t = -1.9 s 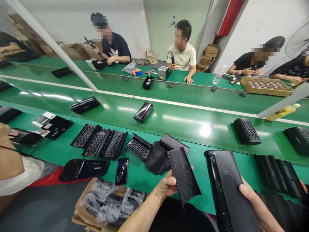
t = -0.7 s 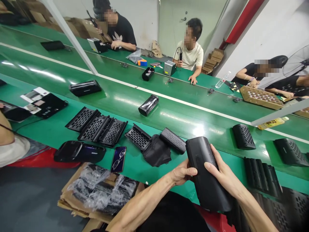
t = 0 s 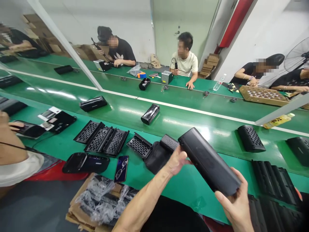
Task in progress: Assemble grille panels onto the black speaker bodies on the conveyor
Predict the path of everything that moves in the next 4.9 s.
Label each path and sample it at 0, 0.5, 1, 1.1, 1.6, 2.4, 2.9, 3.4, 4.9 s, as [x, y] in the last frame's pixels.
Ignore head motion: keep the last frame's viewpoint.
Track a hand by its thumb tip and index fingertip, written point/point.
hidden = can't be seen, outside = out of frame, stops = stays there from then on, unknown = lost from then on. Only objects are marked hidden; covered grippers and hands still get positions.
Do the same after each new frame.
black speaker body: [210, 161] [212, 166] [214, 160] [213, 163] [215, 166] [205, 172] [207, 164] [219, 124] [229, 131]
black perforated grille panel: hidden hidden hidden hidden hidden [207, 170] [208, 162] [220, 123] [231, 130]
left hand: [189, 154]/[189, 140] [188, 159]/[190, 133] unknown
right hand: [216, 185]/[231, 167] [224, 186]/[233, 165] [211, 174]/[217, 150] [215, 174]/[215, 151] [225, 184]/[229, 162] [218, 175]/[212, 171] [218, 178]/[209, 173] [219, 129]/[214, 134] [191, 187]/[191, 189]

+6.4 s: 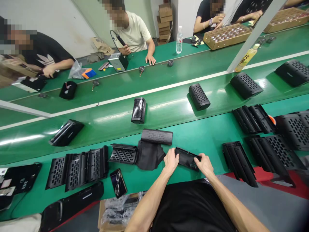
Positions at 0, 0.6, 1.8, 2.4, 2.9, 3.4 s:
black perforated grille panel: [188, 159] [190, 164] [189, 166] [188, 163] [186, 160] [185, 157]
black mesh fabric sheet: [187, 160] [190, 165] [189, 168] [188, 164] [186, 161] [185, 158]
left hand: [177, 154]/[175, 150] [178, 157]/[172, 160] [171, 162]/[170, 159] [171, 163]/[169, 156] [168, 159]/[167, 154] [168, 158]/[167, 151]
right hand: [196, 157]/[198, 156] [199, 158]/[199, 147] [204, 157]/[201, 156] [204, 155]/[202, 154] [199, 149]/[200, 151] [198, 147]/[198, 147]

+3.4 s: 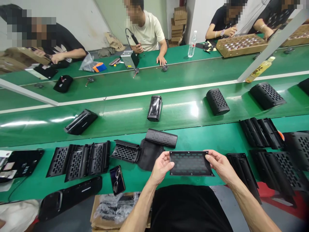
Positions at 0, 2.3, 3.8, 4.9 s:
black speaker body: [155, 108] [183, 136] [155, 165] [181, 154]
black perforated grille panel: [190, 163] [153, 152] hidden hidden
black mesh fabric sheet: [190, 164] [152, 153] hidden hidden
left hand: [173, 163]/[171, 155] [137, 158]/[159, 140] [160, 161]/[164, 138] [161, 157]/[169, 133]
right hand: [205, 155]/[204, 155] [199, 139]/[191, 125] [182, 173]/[198, 139] unknown

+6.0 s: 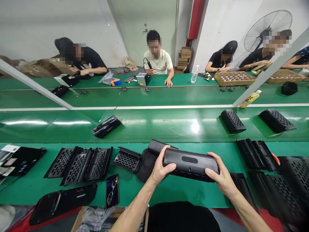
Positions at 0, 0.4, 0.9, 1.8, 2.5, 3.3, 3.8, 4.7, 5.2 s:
black speaker body: [191, 164] [191, 165] [195, 117] [206, 123] stops
black perforated grille panel: hidden [192, 160] [196, 116] [207, 122] stops
black perforated grille panel: hidden hidden hidden [252, 198] [198, 155] stops
black mesh fabric sheet: hidden hidden hidden hidden hidden hidden [149, 177] [173, 181] [186, 182]
left hand: [174, 164]/[170, 147] [173, 158]/[171, 144] [167, 154]/[165, 153] [181, 167]/[177, 167] [171, 176]/[170, 177] [133, 190]/[134, 192] [142, 182]/[143, 180] [171, 180]/[173, 180] [177, 176]/[177, 181]
right hand: [207, 168]/[208, 154] [206, 177]/[205, 162] [198, 121]/[198, 125] [253, 195]/[261, 204] [199, 165]/[196, 164] [177, 189]/[179, 191] [153, 175]/[154, 177] [182, 177]/[176, 182] [192, 176]/[195, 181]

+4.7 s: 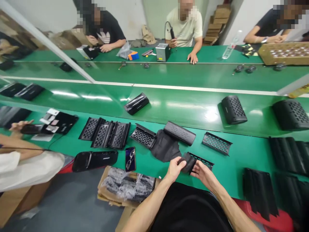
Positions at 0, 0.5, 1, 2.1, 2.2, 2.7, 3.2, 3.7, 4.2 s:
black perforated grille panel: [201, 162] [199, 163] [198, 166] [205, 171] [204, 170] [202, 170] [197, 167] [192, 166] [187, 167]
black mesh fabric sheet: [187, 163] [199, 166] [199, 167] [207, 172] [206, 172] [203, 171] [198, 169] [193, 168] [187, 169]
left hand: [186, 162]/[187, 162] [191, 159]/[190, 163] [189, 155]/[188, 154] [189, 160]/[188, 158] [189, 161]/[187, 158] [185, 161]/[185, 157] [179, 161]/[180, 154] [175, 161]/[177, 154] [168, 161]/[170, 154]
right hand: [198, 162]/[190, 164] [206, 163]/[209, 168] [212, 163]/[213, 165] [225, 166]/[221, 165] [224, 166]/[221, 165] [221, 165]/[218, 164] [217, 169]/[213, 162] [211, 172]/[208, 163] [206, 163]/[206, 167]

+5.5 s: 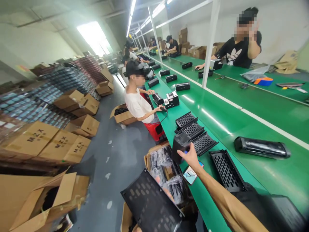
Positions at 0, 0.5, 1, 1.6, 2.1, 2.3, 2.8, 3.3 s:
black perforated grille panel: hidden [224, 216] outside outside outside outside outside outside
black mesh fabric sheet: hidden [224, 217] outside hidden hidden hidden hidden hidden
black speaker body: [181, 147] outside hidden hidden hidden hidden hidden hidden
right hand: [180, 149]/[185, 138] outside unknown

